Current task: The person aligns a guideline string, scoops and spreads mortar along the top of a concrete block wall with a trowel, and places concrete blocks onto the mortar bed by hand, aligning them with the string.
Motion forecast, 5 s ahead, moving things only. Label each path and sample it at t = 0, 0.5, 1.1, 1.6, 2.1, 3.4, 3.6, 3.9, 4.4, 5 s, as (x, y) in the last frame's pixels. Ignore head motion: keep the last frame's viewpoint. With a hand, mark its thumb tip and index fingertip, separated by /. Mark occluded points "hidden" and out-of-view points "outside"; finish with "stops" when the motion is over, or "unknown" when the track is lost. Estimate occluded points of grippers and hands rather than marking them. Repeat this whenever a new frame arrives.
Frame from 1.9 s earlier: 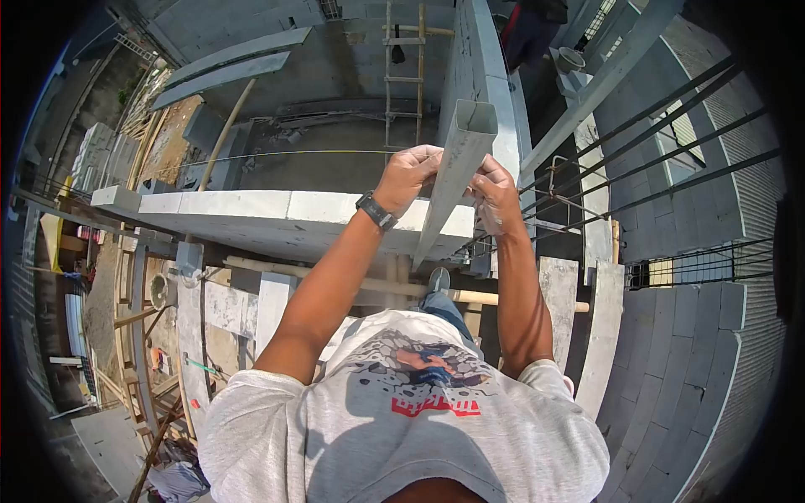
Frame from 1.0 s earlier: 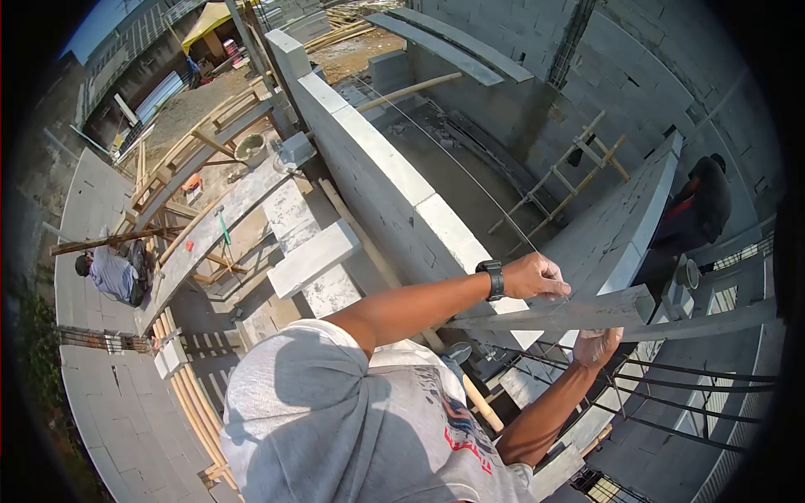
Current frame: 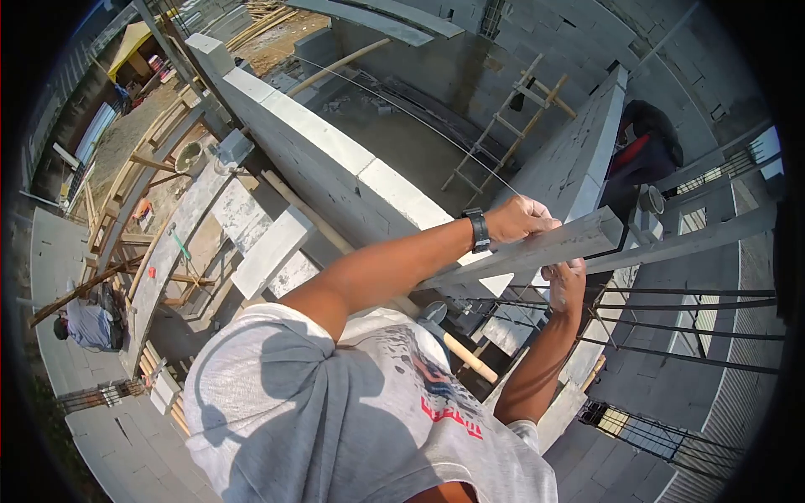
thin guideline string: (415, 118) (432, 143) (410, 131) (429, 143) (494, 255) (481, 244) (482, 242) (490, 247) (402, 130) (402, 130)
left hand: (558, 224)/(549, 234) (542, 230)/(540, 236) (523, 217)/(521, 221) (533, 224)/(530, 229) (527, 228)/(532, 221) (543, 248)/(533, 244) (543, 246)/(534, 245) (544, 244)/(546, 247) (499, 198)/(515, 184) (372, 285)/(374, 283)
right hand: (558, 254)/(553, 249) (561, 254)/(556, 250) (561, 254)/(560, 242) (561, 276)/(554, 271) (562, 279)/(552, 272) (555, 286)/(547, 276) (555, 285)/(548, 274) (551, 285)/(541, 278) (508, 318)/(509, 315) (491, 258)/(511, 255)

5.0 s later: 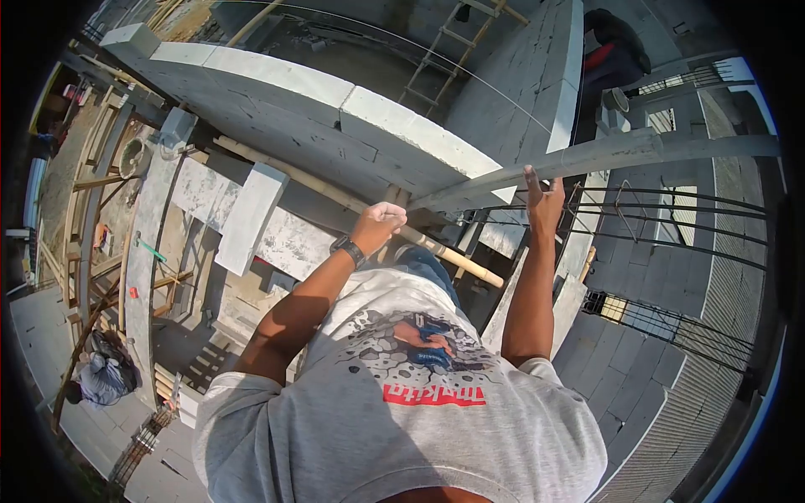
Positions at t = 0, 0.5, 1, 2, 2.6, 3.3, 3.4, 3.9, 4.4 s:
left hand: (404, 217)/(403, 215) (389, 227)/(385, 222) (326, 244)/(321, 238) (155, 242)/(156, 242) (108, 172)/(110, 175) (119, 173)/(119, 175) (120, 174)/(118, 175) (122, 162)/(122, 165) (120, 153)/(122, 155)
right hand: (528, 168)/(542, 163) (495, 193)/(519, 190) (371, 200)/(388, 203) (200, 143)/(212, 139) (147, 123)/(154, 120) (123, 143)/(124, 143) (127, 154)/(132, 151) (137, 160)/(143, 157) (148, 161)/(150, 160)

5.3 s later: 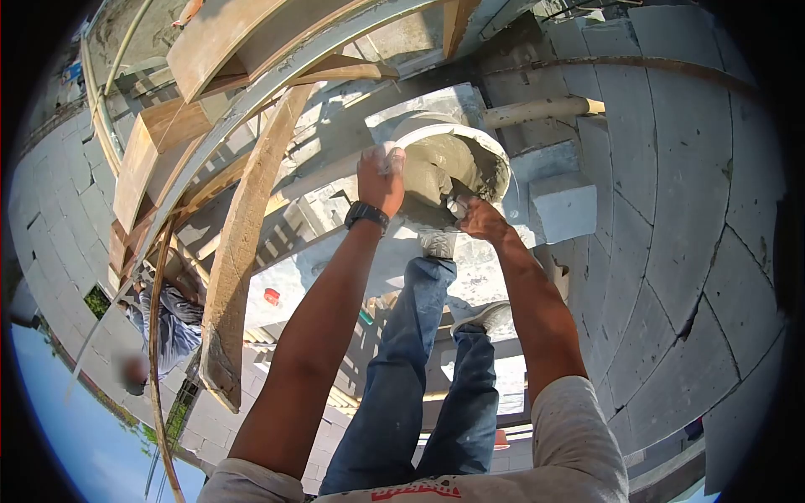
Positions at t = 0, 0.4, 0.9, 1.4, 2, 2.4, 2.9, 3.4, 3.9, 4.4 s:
steel trowel with wooden handle: (443, 191) (425, 180) (469, 247) (626, 464) (672, 435) (650, 445) (662, 443) (454, 156) (484, 194) (437, 187)
white mortar bucket: (443, 171) (421, 161) (418, 163) (418, 163) (418, 163) (418, 163) (418, 163) (420, 161) (456, 178) (420, 165)
left hand: (400, 154)/(393, 148) (358, 128)/(355, 134) (367, 249)/(356, 232) (502, 383)/(494, 355) (521, 424)/(513, 403) (506, 406)/(500, 388) (450, 346)/(440, 325) (366, 146)/(351, 143) (415, 185)/(418, 175) (354, 152)/(353, 146)
right hand: (456, 219)/(451, 210) (449, 245)/(454, 220) (496, 334)/(496, 308) outside/(600, 496) (635, 469)/(649, 464) (619, 472)/(631, 469) (620, 467)/(628, 463) (505, 223)/(510, 203) (490, 217)/(500, 211) (469, 245)/(474, 223)

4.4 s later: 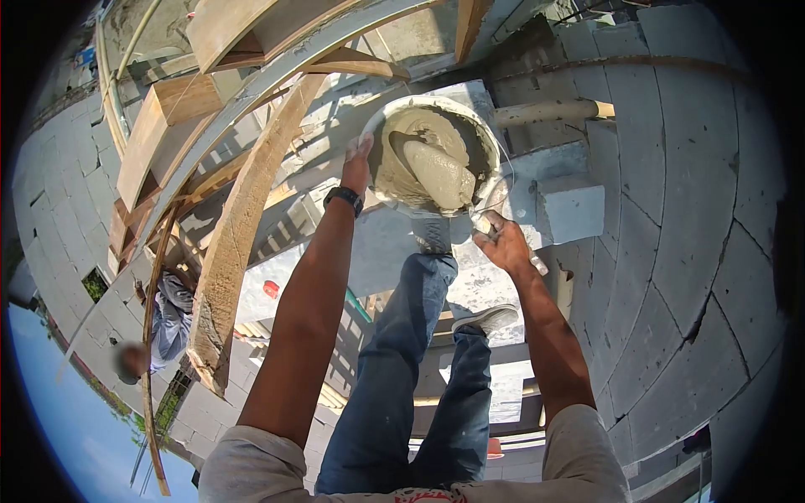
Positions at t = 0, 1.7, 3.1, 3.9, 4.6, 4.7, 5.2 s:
steel trowel with wooden handle: (445, 180) (638, 466) (652, 480) (667, 470) (624, 489) (626, 487) (645, 497)
left hand: (365, 138)/(363, 135) (535, 433)/(537, 406) (583, 458)/(574, 427) (569, 457)/(548, 400) (573, 474)/(561, 450) (569, 474)/(557, 450) (548, 467)/(532, 436)
right hand: (476, 238)/(482, 217) (613, 482)/(624, 481) (635, 490)/(625, 485) (643, 484)/(636, 476) (609, 496)/(599, 495) (613, 494)/(603, 494) outside

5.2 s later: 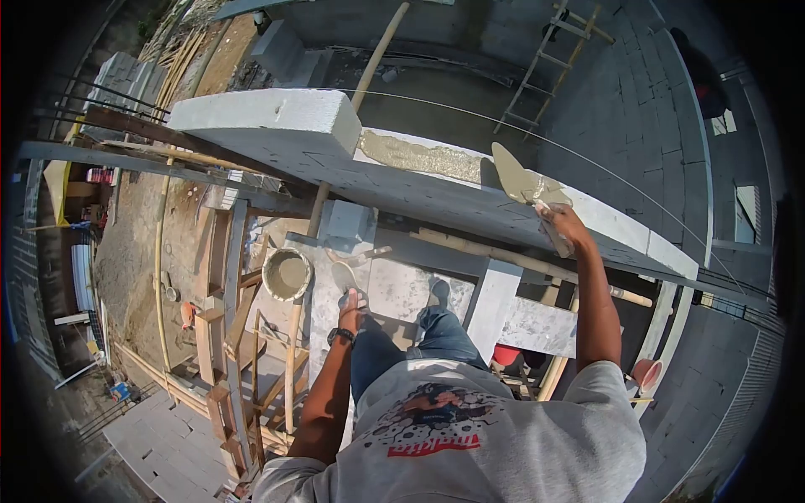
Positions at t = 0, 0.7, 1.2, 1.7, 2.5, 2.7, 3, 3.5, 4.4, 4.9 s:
steel trowel with wooden handle: (517, 180) (505, 163) (479, 157) (474, 157) (432, 170) (400, 173) (490, 195) (504, 208) (544, 179) (588, 214)
left hand: (350, 288)/(361, 294) (317, 296)/(331, 299) (344, 287)/(358, 289) (306, 302)/(322, 305) (325, 295)/(337, 297) (319, 306)/(332, 307) (336, 301)/(346, 304) (367, 290)/(374, 293) (360, 296)/(367, 297) (350, 298)/(360, 299)
right hand: (537, 204)/(542, 222) (518, 166)/(523, 178) (509, 207)/(508, 187) (479, 181)/(485, 180) (436, 221)/(447, 212) (408, 217)/(420, 210) (491, 238)/(501, 231) (490, 238)/(485, 246) (542, 204)/(544, 200) (567, 261)/(581, 249)

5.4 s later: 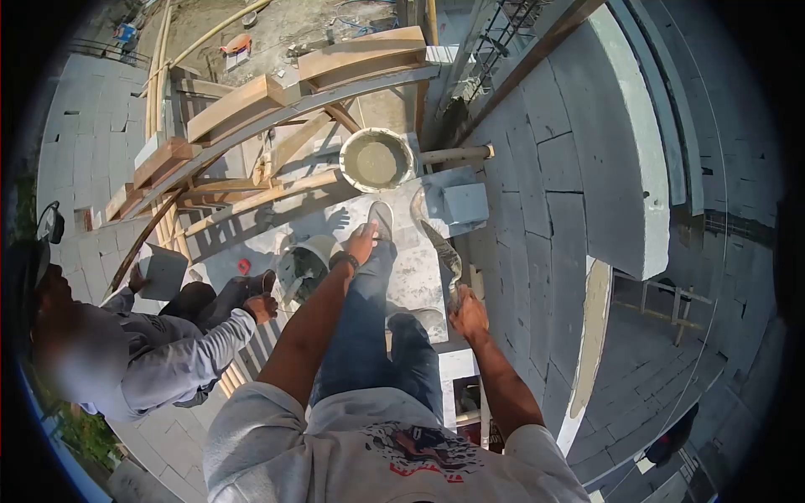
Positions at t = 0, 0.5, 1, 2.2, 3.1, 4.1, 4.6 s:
steel trowel with wooden handle: (447, 259) (385, 152) (379, 171) (610, 267) (594, 280) (596, 288) (631, 314)
white mortar bucket: (376, 160) (376, 157) (379, 155) (455, 207) stops
left hand: (374, 225)/(375, 227) (349, 160)/(342, 161) (344, 163)/(342, 162) (435, 259)/(430, 248) (432, 278)/(428, 270) (434, 279)/(430, 269) (428, 274)/(421, 267)
right hand: (451, 306)/(462, 290) (394, 163)/(396, 168) (397, 191)/(394, 190) (568, 261)/(583, 271) (562, 272)/(568, 276) (562, 275)/(570, 284) (599, 352)/(595, 323)

